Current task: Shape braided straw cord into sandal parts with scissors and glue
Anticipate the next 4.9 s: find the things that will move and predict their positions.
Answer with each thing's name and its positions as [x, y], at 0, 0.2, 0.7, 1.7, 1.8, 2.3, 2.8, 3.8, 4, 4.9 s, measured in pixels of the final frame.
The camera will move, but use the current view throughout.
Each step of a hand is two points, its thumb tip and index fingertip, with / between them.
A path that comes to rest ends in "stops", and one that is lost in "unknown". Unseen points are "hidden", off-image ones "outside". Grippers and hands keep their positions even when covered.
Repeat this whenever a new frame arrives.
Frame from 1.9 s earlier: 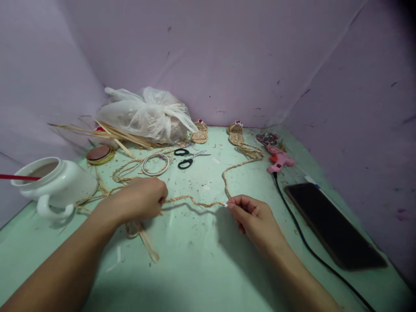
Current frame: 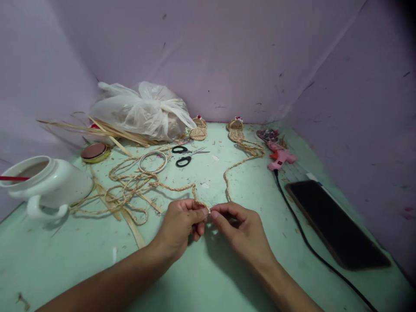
braided straw cord: [205, 206] [205, 207] [207, 207] [206, 208] [207, 209] [207, 211] [207, 213] stops
left hand: [213, 211]/[207, 214] [212, 213]/[205, 218] [216, 213]/[211, 215] [215, 215]/[208, 215] [214, 217]/[208, 217] [213, 221]/[208, 218] stops
right hand: [211, 212]/[208, 215] [213, 214]/[208, 218] [214, 214]/[210, 220] [214, 216]/[210, 223] [214, 217]/[211, 224] [214, 220]/[210, 229] [213, 218]/[213, 228] [212, 219]/[211, 228] [211, 220]/[210, 229] [214, 225]/[213, 225]

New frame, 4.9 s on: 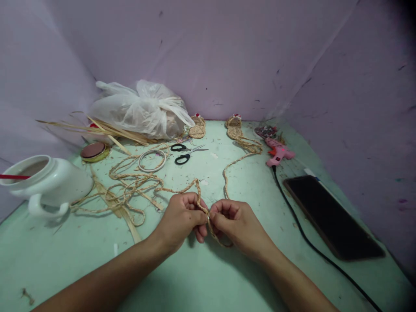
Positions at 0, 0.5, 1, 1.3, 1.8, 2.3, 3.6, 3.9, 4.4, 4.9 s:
right hand: [213, 220]/[211, 220] [209, 217]/[211, 222] [212, 211]/[211, 220] [214, 216]/[207, 225] [215, 218]/[211, 230] [212, 216]/[211, 224] [212, 213]/[211, 222] [211, 215]/[209, 222] stops

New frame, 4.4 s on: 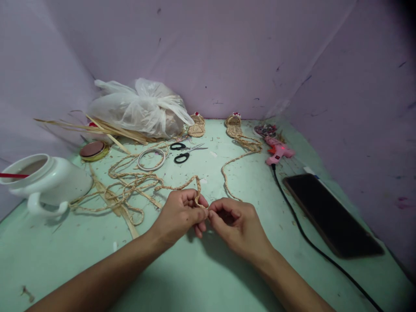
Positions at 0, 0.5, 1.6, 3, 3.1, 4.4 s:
left hand: [211, 213]/[207, 208] [208, 217]/[207, 207] [213, 215]/[208, 203] [205, 219]/[205, 197] [208, 219]/[206, 198] [208, 208]/[211, 198]
right hand: [210, 213]/[208, 222] [211, 215]/[208, 224] [211, 215]/[207, 224] [210, 215]/[210, 221] [211, 213]/[212, 218] [210, 210]/[223, 204]

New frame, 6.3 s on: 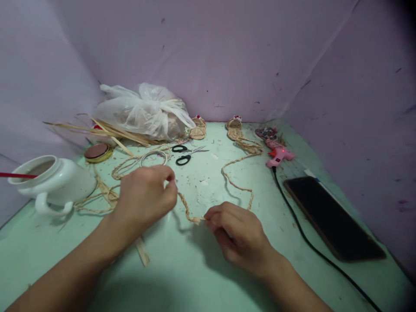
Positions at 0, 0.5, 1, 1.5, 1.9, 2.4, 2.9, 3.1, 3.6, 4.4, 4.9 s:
braided straw cord: [198, 221] [204, 208] [207, 208] [211, 214] [213, 213] [213, 212] [210, 212] [209, 207] [211, 211] [209, 212] [208, 209]
left hand: [171, 179]/[171, 180] [167, 164]/[172, 161] [199, 205]/[202, 215] [200, 211]/[206, 215] [202, 210]/[206, 214] [204, 212]/[211, 213] [205, 211]/[206, 222] [203, 207]/[204, 217] [207, 213]/[209, 223] [206, 210]/[203, 218] [206, 209]/[200, 214]
right hand: [218, 226]/[209, 236] [213, 211]/[213, 207] [214, 212]/[207, 209] [214, 204]/[220, 222] [211, 209]/[211, 222] [212, 207]/[219, 222] [217, 203]/[220, 230] [217, 201]/[207, 209] [214, 213]/[214, 224] [211, 213]/[210, 224] [215, 218]/[206, 207]

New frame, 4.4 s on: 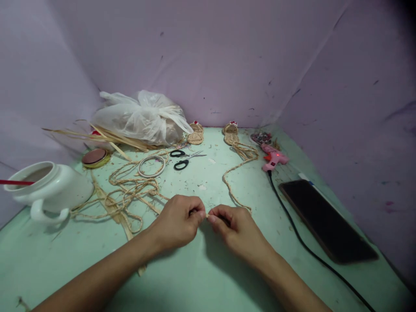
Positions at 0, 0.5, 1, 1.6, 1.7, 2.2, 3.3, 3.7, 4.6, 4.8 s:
braided straw cord: [207, 217] [206, 214] [201, 215] [205, 218] [205, 218] [196, 220] [195, 219] [207, 229] stops
thin roll of white tape: [151, 166] [151, 166] [151, 166] [151, 166] [151, 166] [151, 166] [148, 165] [199, 178] [219, 191] [217, 191]
left hand: [204, 215]/[201, 223] [204, 214]/[198, 219] [199, 215]/[198, 222] [202, 218]/[201, 225] [200, 216]/[199, 223] [189, 189]/[191, 188] [144, 176]/[145, 180] [188, 182]/[189, 190] [211, 204]/[215, 211] [205, 204]/[214, 210]
right hand: [209, 218]/[209, 229] [213, 222]/[204, 212] [209, 217]/[200, 216] [206, 221]/[202, 220] [205, 224]/[200, 221] [208, 222]/[206, 229] [203, 217]/[207, 223] [217, 201]/[214, 198] [237, 190]/[234, 180] [233, 191]/[234, 185]

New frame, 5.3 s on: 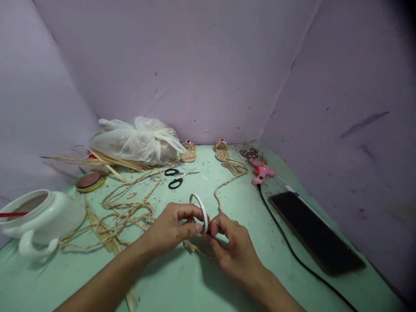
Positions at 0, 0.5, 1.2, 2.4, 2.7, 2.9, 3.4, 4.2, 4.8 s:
braided straw cord: [198, 251] [198, 251] [198, 251] [198, 251] [198, 251] [183, 244] [185, 241] [195, 229] [196, 228]
thin roll of white tape: [199, 213] [198, 213] [201, 209] [192, 198] [153, 194] [149, 196] stops
left hand: [205, 229]/[211, 229] [199, 205]/[200, 210] [204, 229]/[208, 242] [179, 203]/[191, 204] [157, 192]/[164, 191] [176, 205]/[181, 209] [190, 218]/[196, 223] [193, 216]/[196, 221] [192, 212]/[195, 216]
right hand: [211, 238]/[214, 241] [204, 228]/[207, 220] [211, 222]/[214, 219] [212, 241]/[212, 254] [193, 253]/[196, 219] [200, 249]/[195, 219] [200, 239]/[195, 226] [203, 228]/[204, 231] [205, 233]/[206, 237]

